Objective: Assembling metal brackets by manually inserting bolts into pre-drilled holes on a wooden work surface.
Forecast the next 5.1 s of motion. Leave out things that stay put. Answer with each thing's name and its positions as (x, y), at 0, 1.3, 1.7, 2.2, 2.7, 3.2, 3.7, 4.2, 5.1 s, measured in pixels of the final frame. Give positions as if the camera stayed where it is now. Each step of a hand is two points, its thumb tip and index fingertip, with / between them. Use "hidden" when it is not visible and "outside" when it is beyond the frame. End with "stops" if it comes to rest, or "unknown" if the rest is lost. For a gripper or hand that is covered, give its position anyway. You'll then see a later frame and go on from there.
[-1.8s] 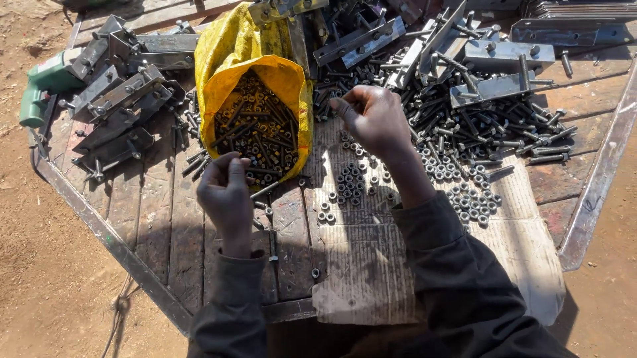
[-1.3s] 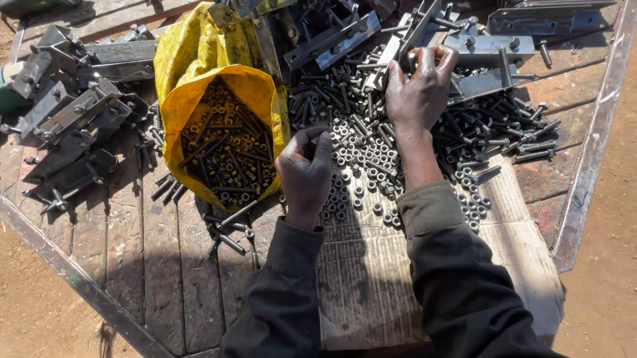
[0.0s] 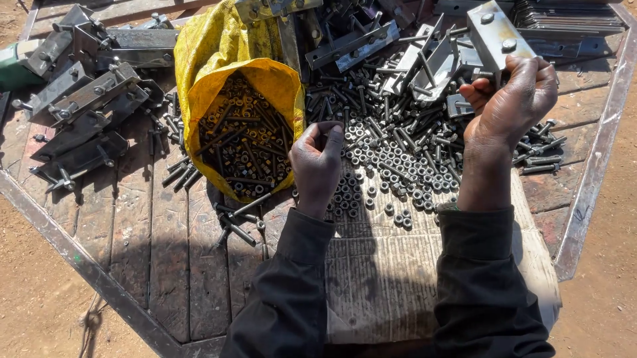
steel angle bracket with bolts: (498, 42) (299, 125) (322, 143) (315, 134) (300, 144) (309, 163) (311, 161) (311, 160) (304, 158)
small hex nut: hidden hidden hidden hidden hidden hidden (372, 83) (333, 104) (320, 106)
left hand: (338, 128)/(343, 130) (244, 110)/(262, 108) (319, 118)/(311, 111) (320, 121)/(303, 107) (275, 97)/(278, 100) (291, 103)/(303, 113) (287, 101)/(303, 103) (285, 92)/(305, 110) (279, 98)/(299, 105)
right hand: (516, 61)/(514, 60) (345, 140)/(341, 143) (348, 148)/(344, 156) (332, 212)/(344, 179) (339, 173)/(339, 166) (361, 129)/(357, 119) (378, 75)/(357, 88) (323, 110)/(331, 95) (339, 94)/(327, 92)

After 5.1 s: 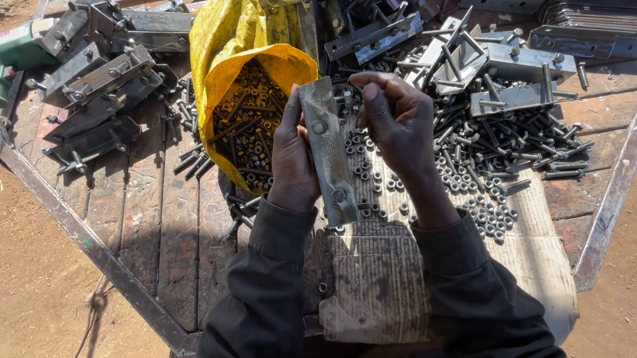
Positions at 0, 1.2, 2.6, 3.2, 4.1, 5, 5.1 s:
steel angle bracket with bolts: (328, 151) (325, 154) (319, 150) (308, 151) (295, 145) stops
small hex nut: (346, 97) (343, 102) (334, 97) (311, 89) (294, 87) stops
small hex nut: hidden hidden (380, 91) (345, 115) (336, 110) (331, 114) (327, 114)
left hand: (302, 87)/(322, 95) (306, 88)/(314, 104) (325, 98)/(329, 112) (310, 98)/(308, 106) (285, 96)/(290, 100) stops
right hand: (368, 86)/(354, 83) (365, 81)/(349, 92) (387, 82)/(374, 88) (342, 116)/(351, 118) (358, 86)/(348, 127) (347, 95)/(338, 125) (342, 95)/(334, 125)

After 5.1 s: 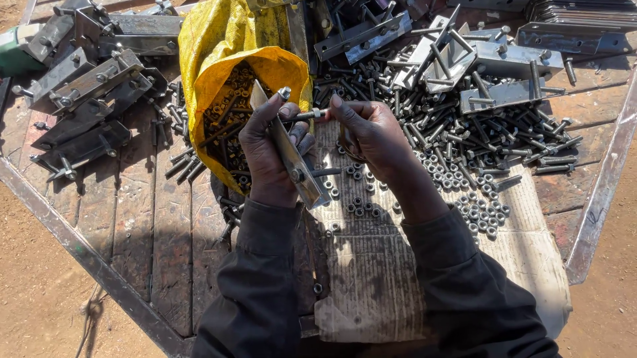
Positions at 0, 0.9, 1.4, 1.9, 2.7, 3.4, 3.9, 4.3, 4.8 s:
steel angle bracket with bolts: (289, 147) (272, 107) (283, 108) (287, 106) (295, 112) (275, 117) stops
small hex nut: (285, 92) hidden hidden hidden hidden hidden (260, 68) (264, 63) (266, 63)
small hex nut: (317, 114) hidden hidden hidden hidden hidden (292, 97) (299, 92) (297, 88)
left hand: (277, 99)/(279, 104) (258, 104)/(223, 96) (275, 106)/(244, 84) (282, 111)/(258, 87) (309, 101)/(296, 97) (298, 115)/(268, 117) (283, 96)/(274, 124) (292, 116)/(273, 123) (291, 118)/(274, 124)
right hand: (332, 95)/(325, 125) (324, 167)/(336, 187) (335, 134)/(352, 136) (319, 148)/(347, 147) (347, 95)/(333, 120) (346, 94)/(330, 111) (324, 125)/(319, 125) (318, 117)/(320, 131) (321, 116)/(316, 125)

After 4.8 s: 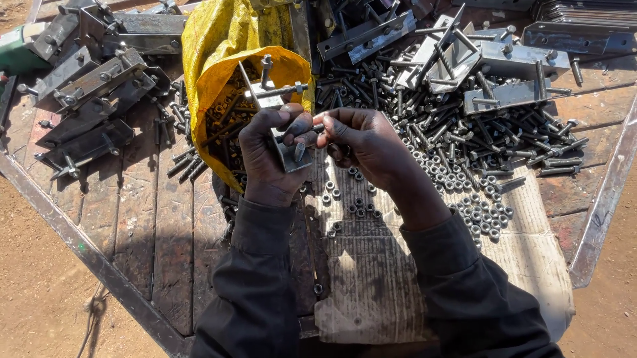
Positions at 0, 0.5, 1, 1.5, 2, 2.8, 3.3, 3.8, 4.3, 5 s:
steel angle bracket with bolts: (274, 117) (275, 117) (276, 117) (272, 116) (277, 115) (275, 118) (276, 117) (269, 118) (257, 107) (245, 110)
small hex nut: (267, 62) (267, 61) (265, 60) (266, 66) (277, 66) (272, 69) (270, 70) (266, 81) hidden hidden
small hex nut: (299, 87) (301, 88) (301, 87) (298, 85) (305, 84) (300, 83) (299, 84) (293, 100) hidden hidden
left hand: (292, 117)/(276, 123) (292, 119)/(274, 124) (289, 118)/(274, 120) (287, 120)/(275, 122) (293, 123)/(290, 114) (284, 120)/(277, 116) (284, 120)/(272, 118) (296, 111)/(283, 109) (284, 88)/(268, 95) (268, 83)/(240, 100)
right hand: (323, 116)/(318, 125) (322, 113)/(322, 120) (322, 118)/(323, 132) (322, 114)/(317, 124) (325, 102)/(321, 135) (331, 99)/(319, 128) (329, 103)/(324, 131) (349, 96)/(346, 112) (347, 95)/(329, 98) (302, 132)/(300, 141)

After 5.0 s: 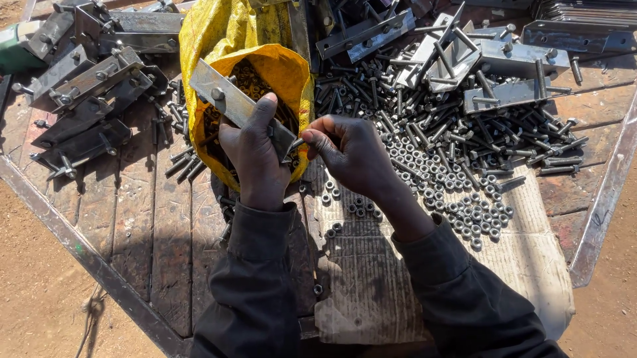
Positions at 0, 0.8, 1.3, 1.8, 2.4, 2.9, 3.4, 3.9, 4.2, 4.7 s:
steel angle bracket with bolts: (243, 109) (244, 111) (241, 116) (244, 115) (141, 135) (98, 143) stops
left hand: (266, 83)/(238, 100) (275, 101)/(246, 103) (264, 105)/(239, 113) (267, 105)/(242, 112) (151, 111)/(131, 133) (170, 101)/(131, 91) (281, 105)/(280, 92) (291, 105)/(292, 94) (368, 89)/(371, 79) (452, 69)/(463, 66)
right hand: (301, 132)/(298, 140) (304, 128)/(306, 152) (311, 107)/(304, 119) (309, 117)/(301, 140) (308, 119)/(314, 151) (325, 106)/(330, 133) (375, 147)/(374, 125) (388, 125)/(396, 134) (383, 135)/(384, 139) (399, 128)/(396, 134)

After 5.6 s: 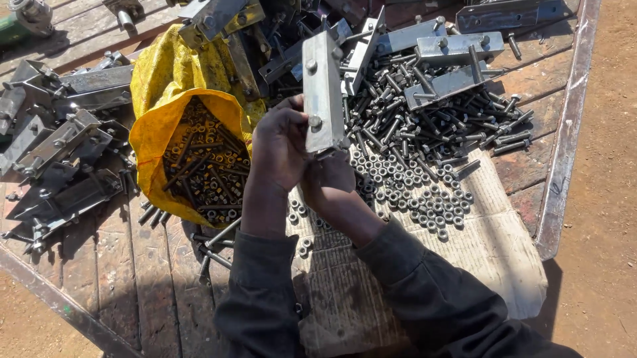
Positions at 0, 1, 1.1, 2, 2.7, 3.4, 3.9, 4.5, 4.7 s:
steel angle bracket with bolts: (323, 94) (252, 145) (249, 149) (249, 158) (256, 159) (250, 160) (245, 162) (247, 161) (255, 159)
small hex nut: hidden hidden hidden (307, 109) (288, 123) (276, 132) (275, 130) (268, 133) (280, 131)
left hand: (309, 118)/(309, 102) (205, 133)/(228, 118) (202, 119)/(233, 119) (202, 128)/(256, 113) (228, 126)/(262, 126) (220, 127)/(251, 130) (212, 130)/(241, 134) (212, 132)/(242, 134) (228, 130)/(256, 136)
right hand: (302, 164)/(312, 171) (305, 161)/(307, 169) (308, 183)/(306, 168) (314, 104)/(312, 102) (280, 132)/(286, 115) (266, 123)/(275, 142) (273, 115)/(280, 148) (265, 119)/(266, 132) (274, 109)/(274, 128)

